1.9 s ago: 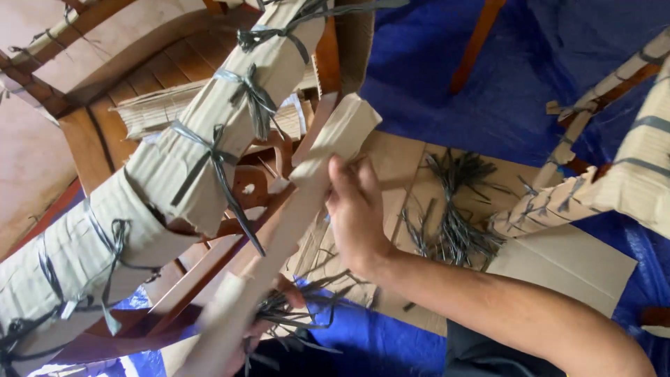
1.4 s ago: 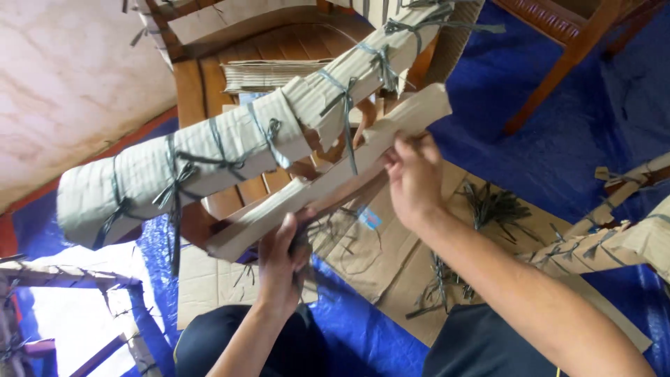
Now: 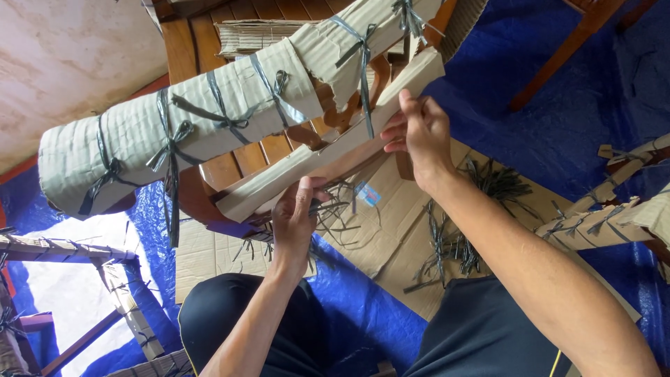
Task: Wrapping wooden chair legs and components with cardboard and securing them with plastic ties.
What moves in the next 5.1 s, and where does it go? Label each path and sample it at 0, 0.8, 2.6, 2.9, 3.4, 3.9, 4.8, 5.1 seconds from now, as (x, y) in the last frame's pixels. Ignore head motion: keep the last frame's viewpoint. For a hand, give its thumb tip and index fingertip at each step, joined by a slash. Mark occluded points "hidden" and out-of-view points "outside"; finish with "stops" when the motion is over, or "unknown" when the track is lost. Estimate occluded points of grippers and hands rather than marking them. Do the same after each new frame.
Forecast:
long folded cardboard strip: (335, 147) (333, 144) (322, 154) (331, 151) (336, 147) (329, 150) (331, 149) (334, 143)
small bunch of gray plastic ties: (328, 207) (327, 205) (378, 234) stops
left hand: (305, 181)/(325, 183) (296, 179)/(319, 182) (311, 168)/(289, 154) (310, 164)/(293, 153) (294, 176)/(287, 170) (301, 169)/(291, 161) (296, 158)/(288, 154) (297, 169)/(293, 154)
right hand: (405, 93)/(397, 111) (404, 89)/(396, 111) (399, 121)/(410, 131) (415, 189)/(418, 189) (384, 217)/(383, 213) (392, 197)/(396, 198) (313, 181)/(308, 185) (305, 167)/(296, 167)

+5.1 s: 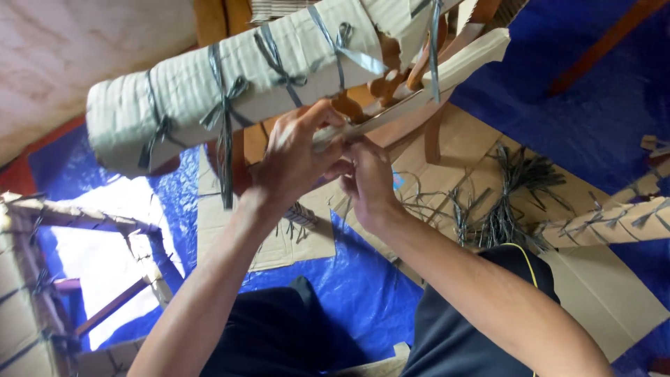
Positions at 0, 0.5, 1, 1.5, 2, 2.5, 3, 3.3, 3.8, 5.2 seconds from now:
gray plastic tie: (348, 141) (330, 115) (327, 114) (321, 119) (326, 121) (323, 120) (325, 125) (337, 130) (377, 143) (332, 135)
left hand: (342, 142)/(339, 126) (325, 133)/(317, 113) (339, 122)/(336, 119) (332, 133)/(334, 121) (343, 140)/(341, 128) (330, 131)/(329, 124) (329, 136)/(325, 125) (338, 148)/(330, 138) (339, 140)/(346, 136) (311, 114)/(311, 112)
right hand: (347, 141)/(338, 141) (351, 127)/(343, 143) (348, 127)/(342, 156) (337, 141)/(336, 148) (349, 128)/(348, 135) (340, 147)/(341, 141) (342, 140)/(350, 135) (341, 138)/(347, 132) (338, 147)/(328, 138) (347, 143)/(352, 137)

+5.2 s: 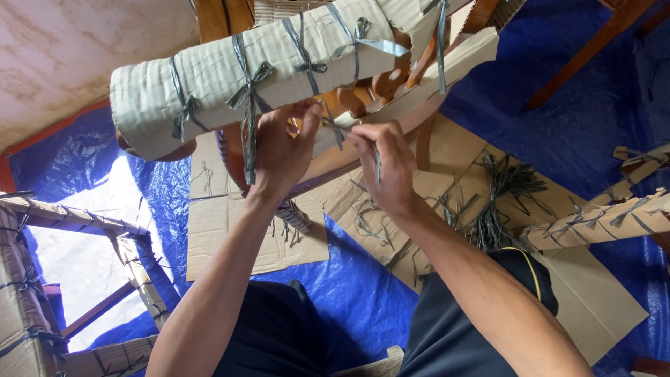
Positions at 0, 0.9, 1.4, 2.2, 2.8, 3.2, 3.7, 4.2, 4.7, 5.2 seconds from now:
gray plastic tie: (337, 130) (340, 138) (337, 135) (358, 134) (342, 135) stops
left hand: (318, 108)/(317, 108) (309, 96)/(327, 107) (299, 97)/(312, 112) (358, 143)/(355, 137) (330, 139)/(340, 114) (334, 133)/(331, 115) (331, 122)/(336, 119) (332, 123)/(340, 115) (331, 123)/(329, 121) (338, 130)/(336, 125)
right hand: (351, 138)/(356, 132) (355, 158)/(358, 156) (359, 149)/(359, 143) (343, 138)/(341, 124) (336, 137)/(340, 130) (344, 135)/(349, 123) (344, 123)/(350, 119) (347, 128)/(353, 124) (347, 122)/(353, 122) (348, 122)/(348, 113)

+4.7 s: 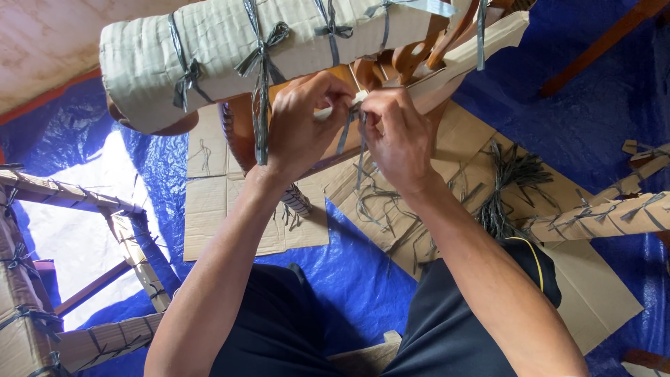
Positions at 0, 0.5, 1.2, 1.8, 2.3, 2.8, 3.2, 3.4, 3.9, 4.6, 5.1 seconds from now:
left hand: (344, 101)/(342, 98) (352, 109)/(350, 103) (347, 106)/(343, 104) (347, 103)/(344, 96) (347, 100)/(351, 92) (347, 105)/(344, 102) (346, 97)/(343, 93) (335, 92)/(331, 86) (345, 95)/(342, 68) (352, 121)/(360, 107) (342, 121)/(354, 108)
right hand: (361, 101)/(369, 100) (364, 101)/(365, 90) (355, 104)/(364, 97) (354, 103)/(371, 103) (359, 105)/(373, 107) (359, 98)/(366, 92) (355, 102)/(365, 99) (365, 119)/(373, 120) (367, 148)/(378, 139) (371, 224)/(381, 212) (409, 184)/(413, 184)

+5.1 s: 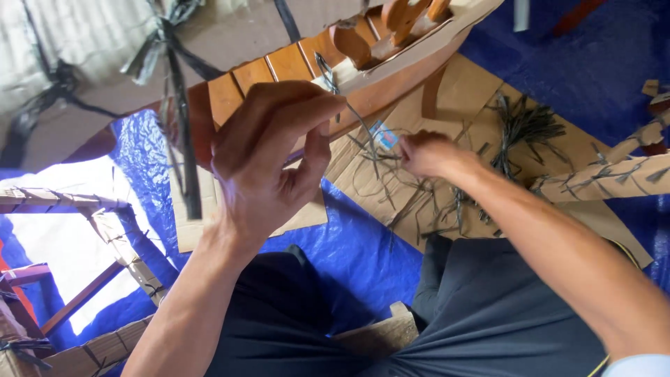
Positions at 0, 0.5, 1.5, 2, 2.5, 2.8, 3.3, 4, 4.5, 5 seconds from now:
gray plastic tie: (398, 157) (418, 158) (531, 27) (486, 6) (506, 7) (475, 22) (464, 18) (443, 85) (452, 105) (481, 76)
left hand: (320, 119)/(333, 105) (414, 170)/(426, 155) (484, 43)/(486, 20) (313, 69)/(323, 52) (304, 1)/outside outside (301, 69)/(303, 61) (295, 77)/(298, 64) (304, 83)/(308, 67) (316, 89)/(321, 70)
right hand: (409, 159)/(413, 157) (427, 149)/(434, 160) (529, 66)/(503, 77) (468, 38)/(464, 40) (474, 18)/(474, 16) (506, 20)/(472, 24) (463, 3)/(451, 9) (436, 22)/outside (460, 6)/outside (505, 16)/outside

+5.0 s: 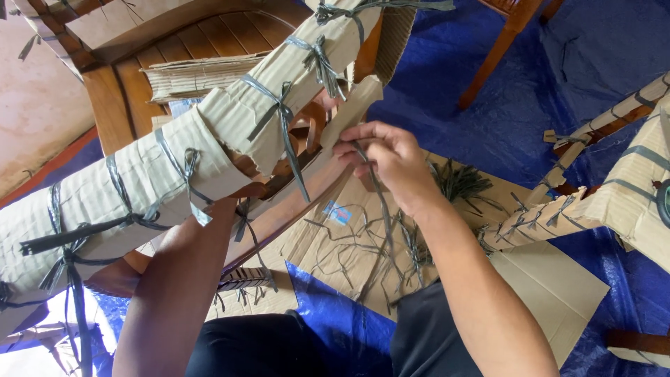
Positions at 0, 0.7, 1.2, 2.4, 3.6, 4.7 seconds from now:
gray plastic tie: (375, 183) (344, 114) (337, 123) (357, 132) (342, 132) (341, 125)
left hand: (253, 207)/(256, 191) (253, 208)/(257, 187) (249, 205)/(254, 182) (226, 205)/(235, 173) (211, 153)/(222, 115) (229, 163)/(265, 138)
right hand: (368, 151)/(344, 137) (342, 119)/(346, 116) (333, 134)/(329, 121) (345, 119)/(354, 120) (353, 162)/(351, 169) (342, 116)/(344, 122)

